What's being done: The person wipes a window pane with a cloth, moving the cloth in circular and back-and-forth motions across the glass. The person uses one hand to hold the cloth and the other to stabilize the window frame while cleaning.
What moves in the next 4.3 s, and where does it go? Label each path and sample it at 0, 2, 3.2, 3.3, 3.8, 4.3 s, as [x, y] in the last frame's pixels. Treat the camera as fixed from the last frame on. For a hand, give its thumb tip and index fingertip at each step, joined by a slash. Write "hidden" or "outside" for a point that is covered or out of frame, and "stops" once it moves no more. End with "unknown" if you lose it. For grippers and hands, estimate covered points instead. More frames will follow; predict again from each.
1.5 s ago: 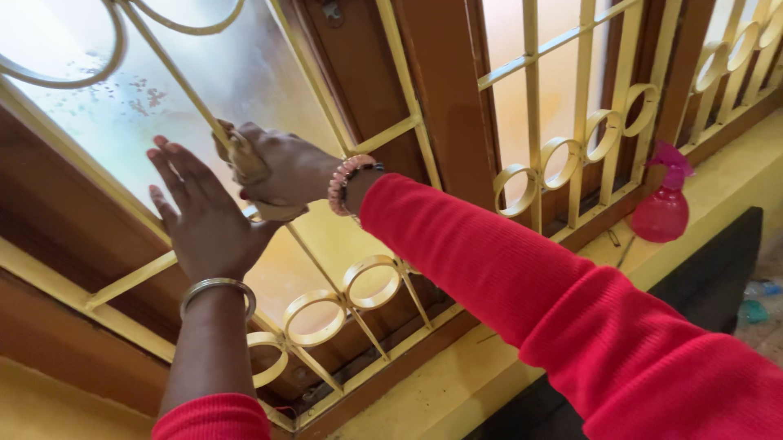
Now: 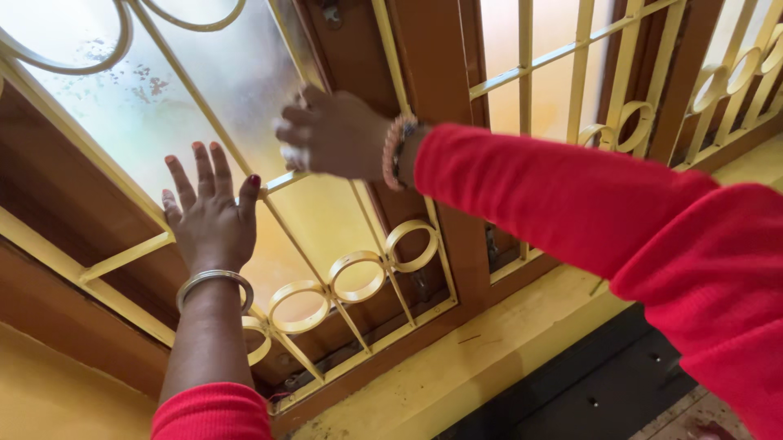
brown cleaning cloth: [297, 132] outside [474, 3] [478, 69] outside hidden
left hand: [253, 177]/[214, 143] [378, 121]/[310, 110] [415, 122]/[340, 94] [425, 116]/[367, 75] [409, 54]/outside [402, 45]/outside
right hand: [302, 158]/[288, 145] outside [482, 71]/[474, 8] [482, 122]/[467, 74] outside unknown

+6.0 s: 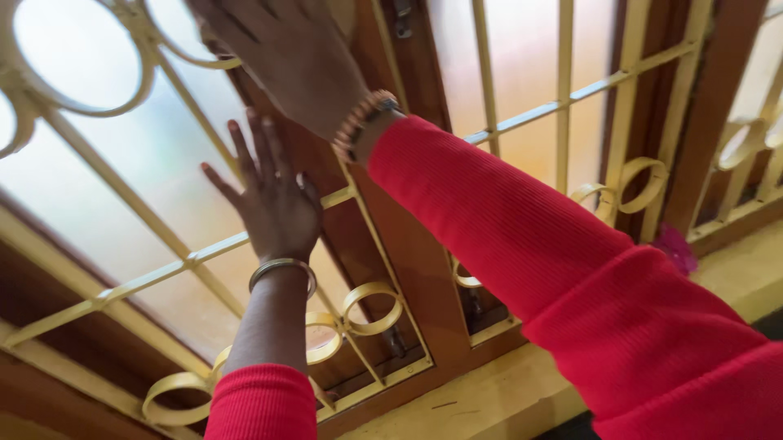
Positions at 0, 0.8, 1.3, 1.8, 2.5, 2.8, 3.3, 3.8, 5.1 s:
brown cleaning cloth: [275, 24] [316, 164] [204, 87] [243, 179] [101, 155] [84, 154] [134, 227] [111, 261] [82, 270]
left hand: [307, 174]/[267, 119] [252, 245]/[194, 182] [249, 238]/[168, 186] [180, 271]/[109, 209] [156, 268]/[59, 216] [157, 270]/[48, 221] [146, 294]/[81, 232] [84, 295]/outside [89, 330]/outside
right hand: [244, 42]/outside [297, 197]/[293, 176] [182, 80]/[232, 54] [242, 237]/[222, 183] [76, 119]/[118, 111] [60, 214]/[82, 139] [132, 292]/[100, 252] [83, 318]/[79, 287] [120, 279]/[101, 257]

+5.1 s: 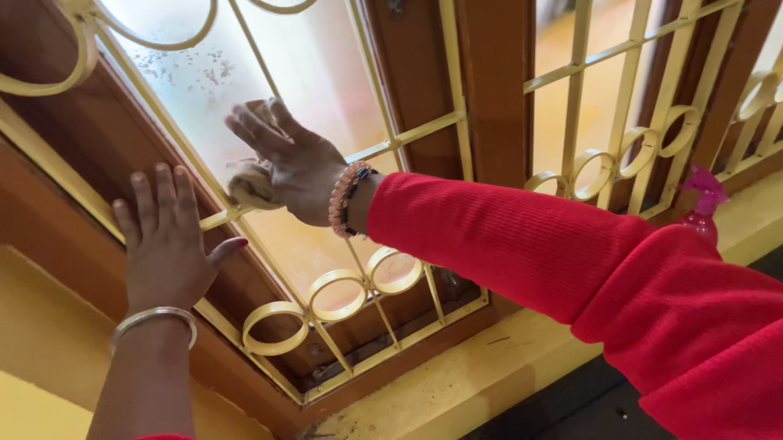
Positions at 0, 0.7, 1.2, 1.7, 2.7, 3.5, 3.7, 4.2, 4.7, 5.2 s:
brown cleaning cloth: [254, 177] [166, 76] [219, 187] [305, 252] [269, 207] [326, 215] [316, 197] [340, 257] [334, 255] [374, 258]
left hand: [248, 240]/[174, 166] [255, 261]/[160, 174] [247, 264]/[163, 176] [269, 214]/[207, 175] [246, 209]/[197, 192] [298, 207]/[256, 160] [297, 177]/[261, 126] [347, 182]/[285, 142] [360, 188]/[291, 156] [385, 191]/[302, 165]
right hand: [287, 186]/[267, 167] [133, 91]/[126, 41] [248, 235]/[234, 187] [299, 296]/[288, 264] [245, 257]/[256, 219] [305, 258]/[315, 250] [304, 218]/[295, 211] [358, 282]/[326, 272] [348, 268]/[325, 251] [381, 274]/[367, 244]

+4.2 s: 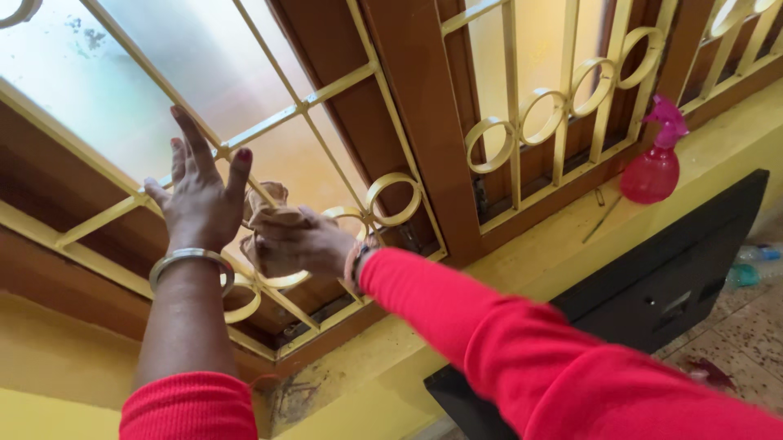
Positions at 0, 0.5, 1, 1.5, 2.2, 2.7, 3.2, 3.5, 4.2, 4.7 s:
brown cleaning cloth: [272, 226] [263, 225] [301, 225] [333, 165] [360, 152] [350, 203] [354, 134] [362, 137] [377, 63] [399, 87]
left hand: [247, 148]/[170, 106] [264, 153]/[185, 121] [294, 155]/[200, 131] [348, 103]/[304, 54] [354, 97]/[330, 82] [373, 121]/[331, 88] [366, 119]/[316, 78] [373, 120]/[329, 82] [371, 90]/[325, 44] [354, 28]/outside
right hand: [293, 250]/[257, 242] [279, 237]/[253, 221] [311, 242]/[291, 212] [316, 187]/[308, 162] [371, 170]/[349, 155] [370, 232]/[352, 212] [378, 168]/[357, 144] [382, 157]/[368, 122] [385, 124]/[366, 31] unknown

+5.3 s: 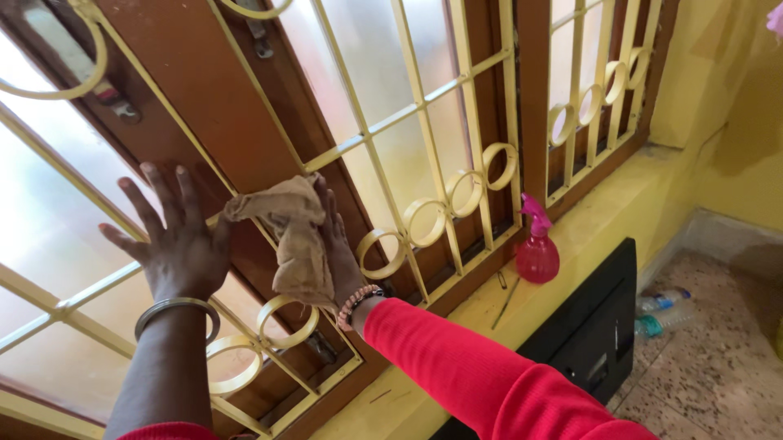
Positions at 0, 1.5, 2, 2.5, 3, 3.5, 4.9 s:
brown cleaning cloth: [294, 235] [281, 248] [122, 71] [214, 134] [216, 174] [219, 213] [120, 268]
left hand: [231, 214]/[182, 169] [209, 241]/[153, 191] [172, 199]/[99, 146] [167, 202]/[92, 144] [141, 195]/[53, 150] [164, 264]/[86, 217] [62, 336]/outside
right hand: [307, 248]/[298, 197] [287, 260]/[274, 203] [170, 90]/[115, 16] [212, 195]/[207, 99] unknown

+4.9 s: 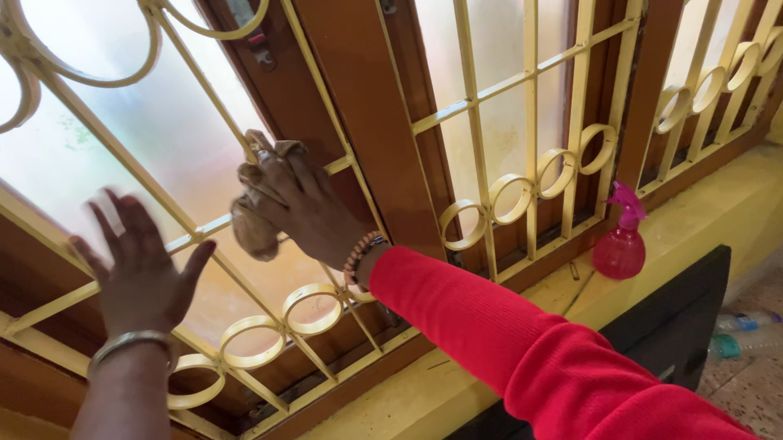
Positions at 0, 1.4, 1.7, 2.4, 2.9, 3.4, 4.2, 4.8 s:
brown cleaning cloth: [263, 196] [112, 191] [205, 224] [141, 218] [98, 143] [120, 167] [104, 252] outside
left hand: [216, 246]/[143, 189] [212, 294]/[145, 232] [185, 304]/[126, 219] [182, 306]/[106, 227] [164, 305]/[60, 224] [159, 306]/[39, 239] [143, 329]/[23, 274] [146, 327]/[11, 280]
right hand: [280, 213]/[252, 187] [137, 200]/[149, 132] [205, 216]/[160, 171] [149, 250]/[113, 202] [100, 162]/[76, 125] [101, 226]/[91, 210] [79, 312]/[38, 289] outside

